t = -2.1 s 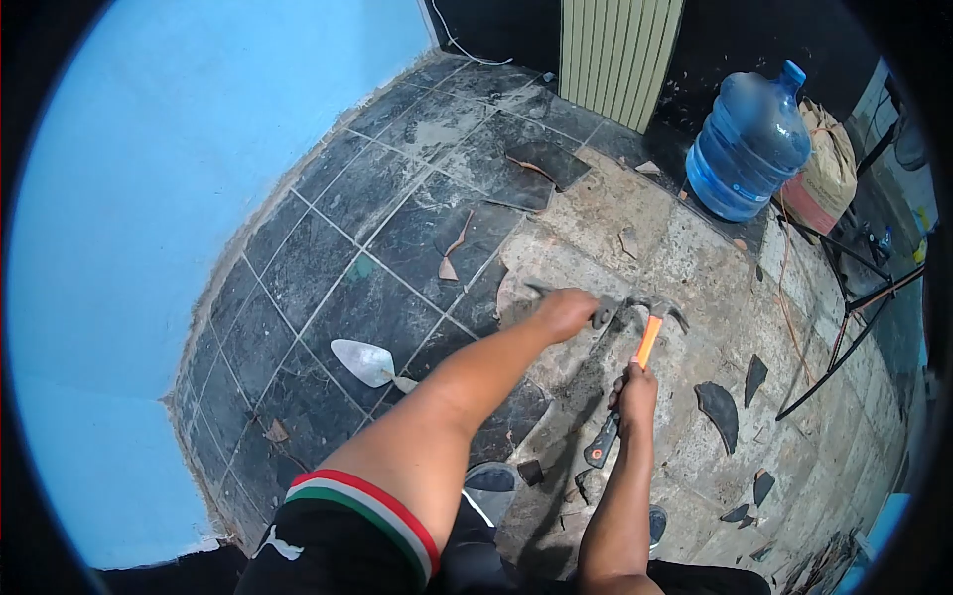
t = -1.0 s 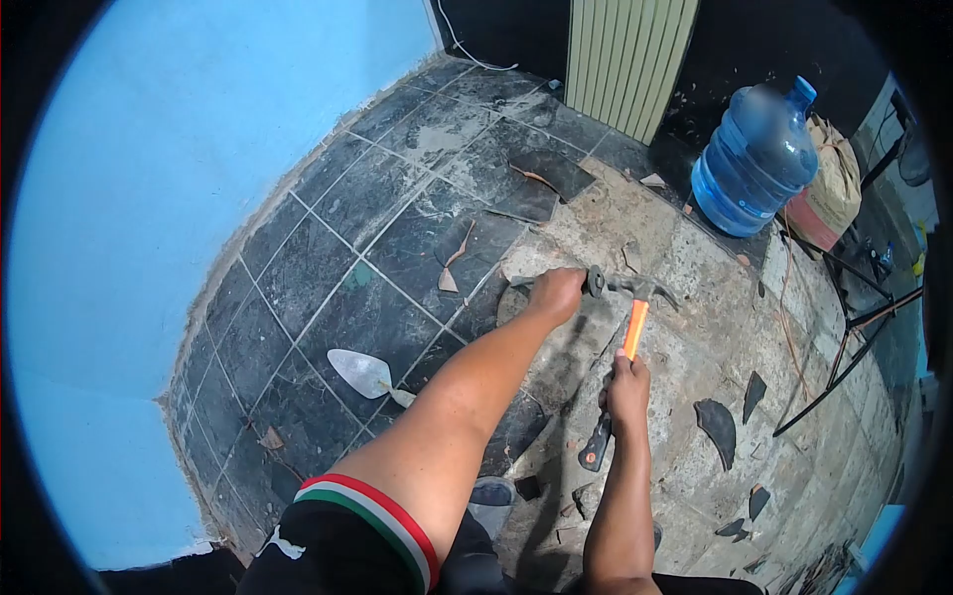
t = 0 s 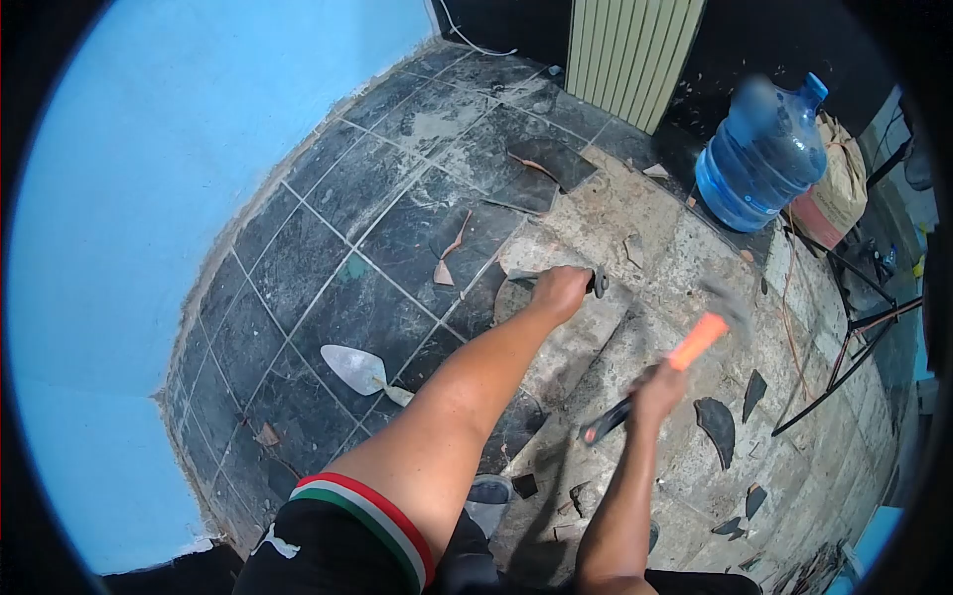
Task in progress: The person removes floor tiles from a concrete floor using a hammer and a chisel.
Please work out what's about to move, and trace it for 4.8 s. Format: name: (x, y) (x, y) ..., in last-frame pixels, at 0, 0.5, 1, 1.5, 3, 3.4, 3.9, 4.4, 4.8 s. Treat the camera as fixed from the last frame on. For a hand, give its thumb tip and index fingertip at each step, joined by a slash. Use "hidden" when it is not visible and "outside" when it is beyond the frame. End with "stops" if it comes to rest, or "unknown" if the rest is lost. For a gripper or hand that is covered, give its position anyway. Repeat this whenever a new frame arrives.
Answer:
claw hammer with orange and black handle: (666, 369) (705, 383) (636, 384) (575, 401) (691, 332) (723, 320) (670, 364) (704, 351) (660, 344)
steel chisel with black hand guard: (558, 280) (557, 282) (555, 288) (476, 288) (544, 299) (543, 297) (540, 294) (548, 303) (553, 304)
small triangular terracotta chip: (442, 274) (442, 274) (442, 274) (414, 291) (354, 336) stops
left hand: (580, 284)/(582, 284) (577, 288)/(581, 286) (577, 294)/(576, 294) (504, 298)/(503, 294) (571, 308)/(567, 296) (567, 307)/(564, 296) (566, 297)/(558, 289) (576, 305)/(561, 293) (578, 306)/(563, 296)
right hand: (671, 355)/(656, 369) (711, 366)/(695, 378) (637, 366)/(628, 380) (570, 389)/(563, 403) (683, 320)/(679, 333) (720, 296)/(706, 321) (661, 341)/(656, 361) (697, 329)/(690, 344) (645, 329)/(644, 336)

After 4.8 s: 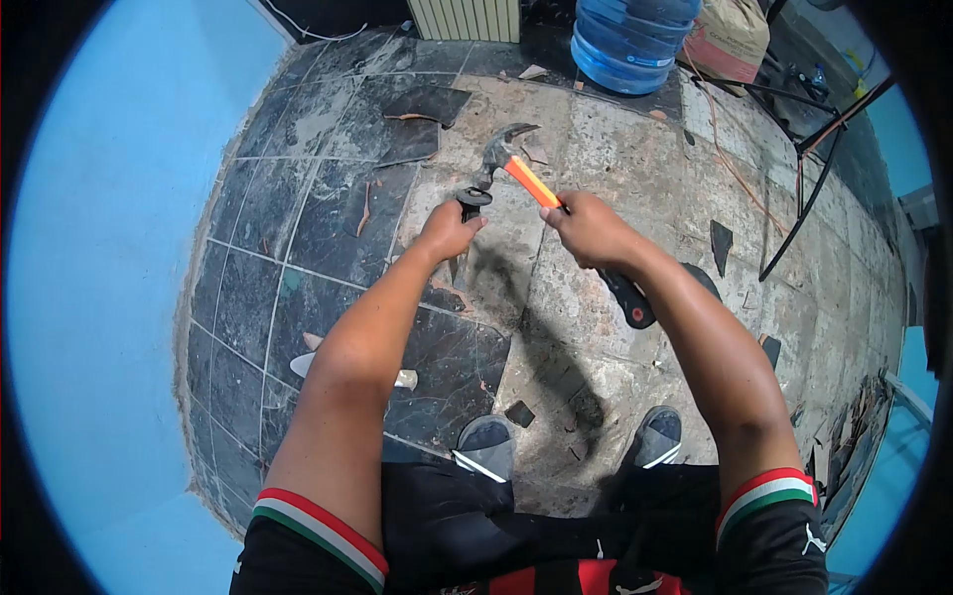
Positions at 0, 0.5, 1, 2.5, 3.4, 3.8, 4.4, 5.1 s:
claw hammer with orange and black handle: (569, 220) (570, 222) (626, 250) (627, 265) (664, 243) (658, 245) (607, 283) (649, 255)
steel chisel with black hand guard: (463, 229) (463, 229) (494, 259) (496, 256) (494, 255) (500, 255) stops
left hand: (487, 221)/(470, 219) (484, 221)/(471, 216) (523, 251)/(521, 239) (521, 251)/(514, 237) (520, 247)/(509, 232) (523, 252)/(514, 237) stops
right hand: (544, 211)/(552, 219) (543, 210)/(555, 223) (609, 219)/(610, 244) (619, 253)/(623, 258) (661, 222)/(654, 234) (647, 225)/(640, 238) (608, 260)/(609, 265) (636, 240)/(627, 252)

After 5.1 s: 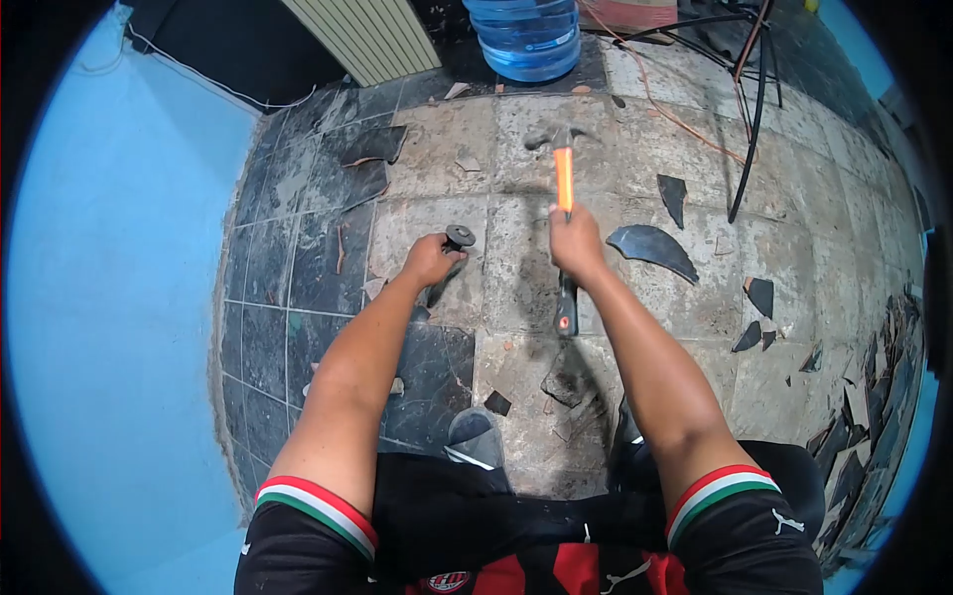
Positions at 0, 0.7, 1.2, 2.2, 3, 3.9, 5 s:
claw hammer with orange and black handle: (566, 226) (553, 228) (526, 243) (400, 538) (404, 508) (463, 515) (394, 473)
steel chisel with black hand guard: (444, 265) (393, 283) (300, 236) (413, 559) (401, 510) (441, 535) (383, 486)
pointed steel trowel: (395, 385) (395, 385) (395, 385) (395, 385) (359, 383) (637, 362) (470, 249)
dark tile shard with terracotta edge: (335, 248) (335, 248) (335, 248) (335, 248) (335, 248) (335, 248) (416, 233)
jagged dark tile piece: hidden hidden (385, 316) (385, 316) (385, 316) (614, 315) hidden
left hand: (462, 257)/(453, 248) (416, 271)/(404, 262) (291, 194)/(296, 203) (409, 517)/(415, 517) (396, 462)/(415, 467) (461, 510)/(468, 504) (391, 462)/(399, 462)
right hand: (544, 216)/(545, 229) (533, 213)/(539, 227) (507, 238)/(518, 238) (385, 527)/(403, 515) (320, 397)/(332, 398) (609, 346)/(603, 360) (393, 251)/(394, 260)

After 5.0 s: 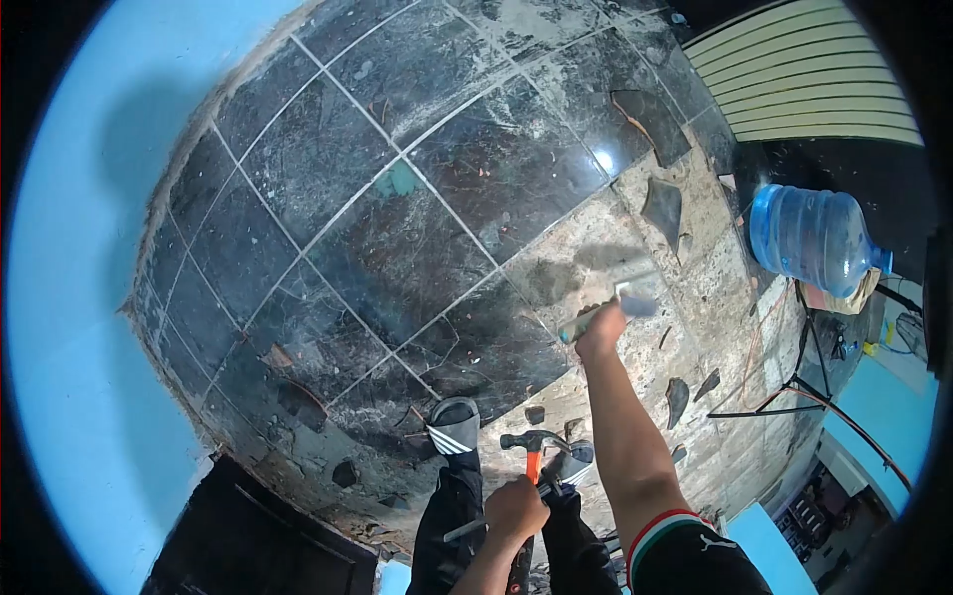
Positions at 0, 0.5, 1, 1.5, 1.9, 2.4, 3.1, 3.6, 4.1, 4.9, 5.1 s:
claw hammer with orange and black handle: (527, 506) (523, 491) (541, 500) (543, 506) (542, 516) (543, 525) (554, 528) (559, 527) (555, 529) (529, 527) (530, 527)
steel chisel with black hand guard: (506, 509) (497, 503) (516, 507) (529, 510) (529, 519) (527, 528) (543, 528) (549, 526) (544, 527) (517, 528) (512, 531)
pointed steel trowel: (615, 295) (612, 99) (663, 234) (656, 462) (605, 321) (633, 398) (657, 445) (686, 403) (632, 499) (537, 446) (551, 447)
triangular dark tile shard: (707, 385) (707, 385) (707, 385) (707, 385) (707, 385) (707, 385) (707, 385) (702, 403) (676, 466) stops
small square dark tile chip: (535, 415) (535, 415) (535, 415) (535, 415) (535, 415) (535, 415) (535, 415) (535, 415) (535, 415) (535, 415) (572, 400)
long dark tile piece: (654, 123) (658, 126) (704, 249) (683, 431) (683, 431) (683, 431) (683, 431) (683, 431) (644, 500) (610, 519) (610, 519)
broad glossy dark tile piece: (663, 210) (663, 210) (663, 210) (663, 210) (663, 210) (681, 414) hidden hidden hidden hidden hidden
dark tile shard with terracotta edge: (639, 302) (650, 325) (661, 349) (661, 349) (661, 349) hidden hidden hidden hidden hidden hidden
left hand: (534, 501)/(526, 493) (527, 496)/(518, 486) (546, 502)/(537, 494) (550, 508)/(539, 499) (551, 517)/(540, 506) (550, 525)/(542, 517) (561, 527)/(556, 519) (566, 526)/(563, 515) (562, 528)/(555, 519) (540, 520)/(526, 513) (540, 521)/(528, 512)
right hand: (611, 289)/(599, 289) (616, 114)/(609, 113) (664, 246)/(661, 243) (650, 444)/(645, 448) (613, 362)/(623, 352) (630, 422)/(636, 419) (660, 458)/(663, 457) (690, 419)/(686, 416) (631, 504)/(628, 504) (568, 475)/(570, 464) (572, 479)/(575, 470)

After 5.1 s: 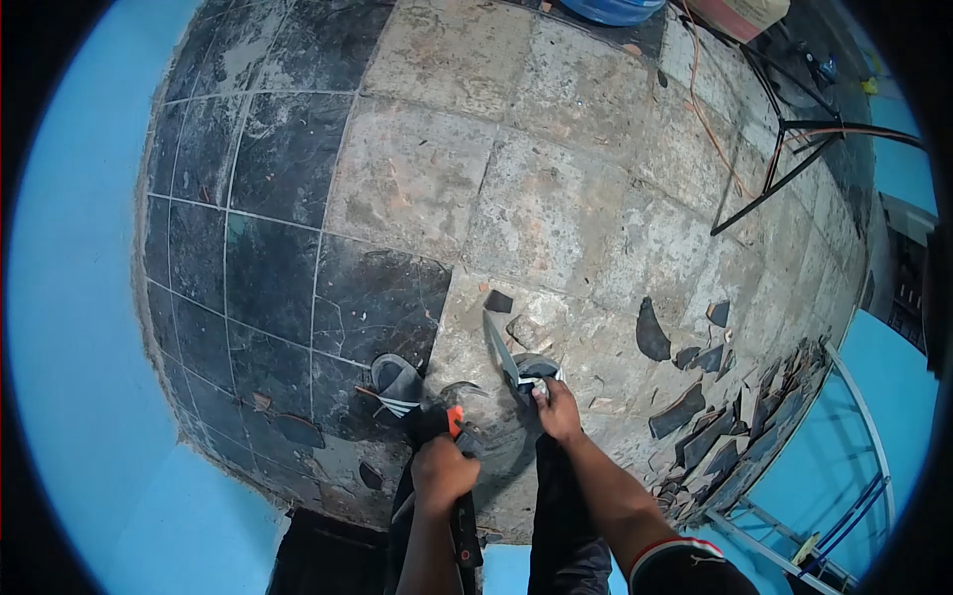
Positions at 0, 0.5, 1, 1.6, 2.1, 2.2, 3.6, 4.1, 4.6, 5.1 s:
claw hammer with orange and black handle: (459, 469) (410, 448) (390, 453) (485, 502) outside outside (453, 484) (477, 479) (478, 479) (465, 491)
steel chisel with black hand guard: (432, 477) (387, 454) (377, 452) (467, 502) (470, 589) outside (461, 488) (483, 481) (485, 482) (472, 492)
pointed steel trowel: (509, 364) (538, 344) (496, 326) (616, 467) (591, 434) (538, 441) (285, 459) (423, 514) (251, 424) (301, 427)
small square dark tile chip: (497, 302) (538, 291) (681, 278) (681, 278) (681, 278) (681, 278) hidden hidden hidden hidden
large squarish dark tile piece: (301, 430) (301, 430) (301, 430) (301, 430) (301, 430) (301, 430) (301, 430) (301, 430) (301, 430) (325, 437)
small terracotta tile chip: (261, 402) (261, 402) (261, 402) (261, 402) (261, 402) (261, 402) (261, 402) (261, 402) (261, 402) (295, 421)
pointed black tile shard: (369, 476) (369, 476) (369, 476) (369, 476) (369, 476) (369, 476) (369, 476) (445, 495) (438, 459) (438, 459)
left hand: (465, 458)/(453, 451) (419, 437)/(407, 430) (395, 440)/(388, 438) (491, 492)/(481, 485) outside/(480, 584) outside/(450, 594) (437, 485)/(449, 475) (465, 482)/(468, 467) (462, 477)/(466, 463) (454, 490)/(452, 478)
right hand: (536, 391)/(544, 379) (569, 370)/(582, 361) (500, 365)/(511, 357) (609, 455)/(603, 453) (614, 464)/(620, 440) (555, 478)/(565, 453) (291, 449)/(280, 446) (422, 504)/(415, 500) (273, 417)/(259, 407) (313, 416)/(304, 410)

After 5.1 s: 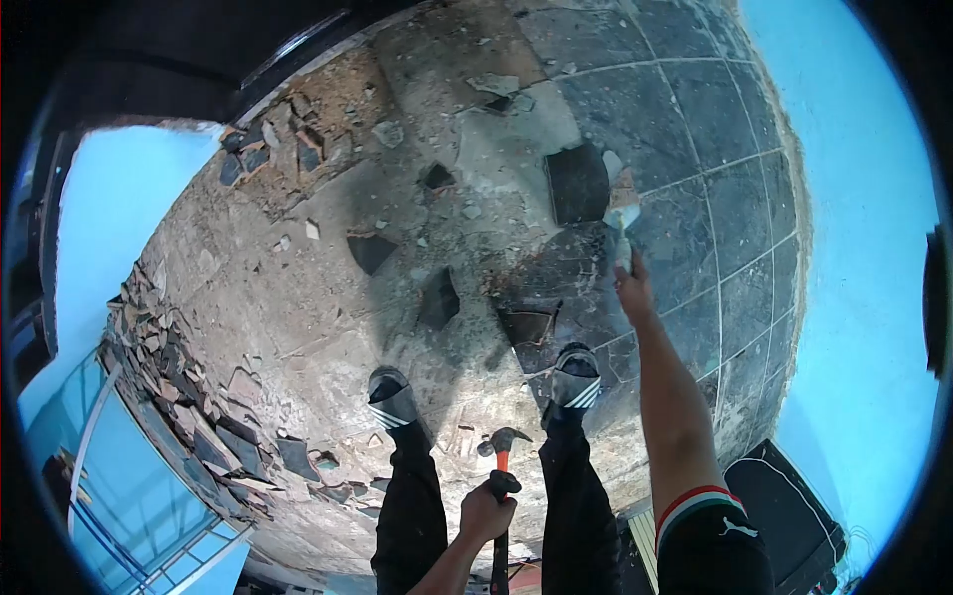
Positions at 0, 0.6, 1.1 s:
claw hammer with orange and black handle: (502, 503) (478, 514) (485, 526)
steel chisel with black hand guard: (493, 501) (462, 517) (475, 521)
pointed steel trowel: (621, 208) (356, 284) (577, 328)
large squarish dark tile piece: (576, 184) (362, 187) (318, 198)
small terracotta tile chip: (622, 187) (481, 198) (481, 198)
left hand: (512, 500)/(512, 488) (486, 509)/(484, 496) (488, 521)/(480, 514)
right hand: (616, 261)/(625, 245) (391, 339)/(392, 314) (549, 381)/(574, 364)

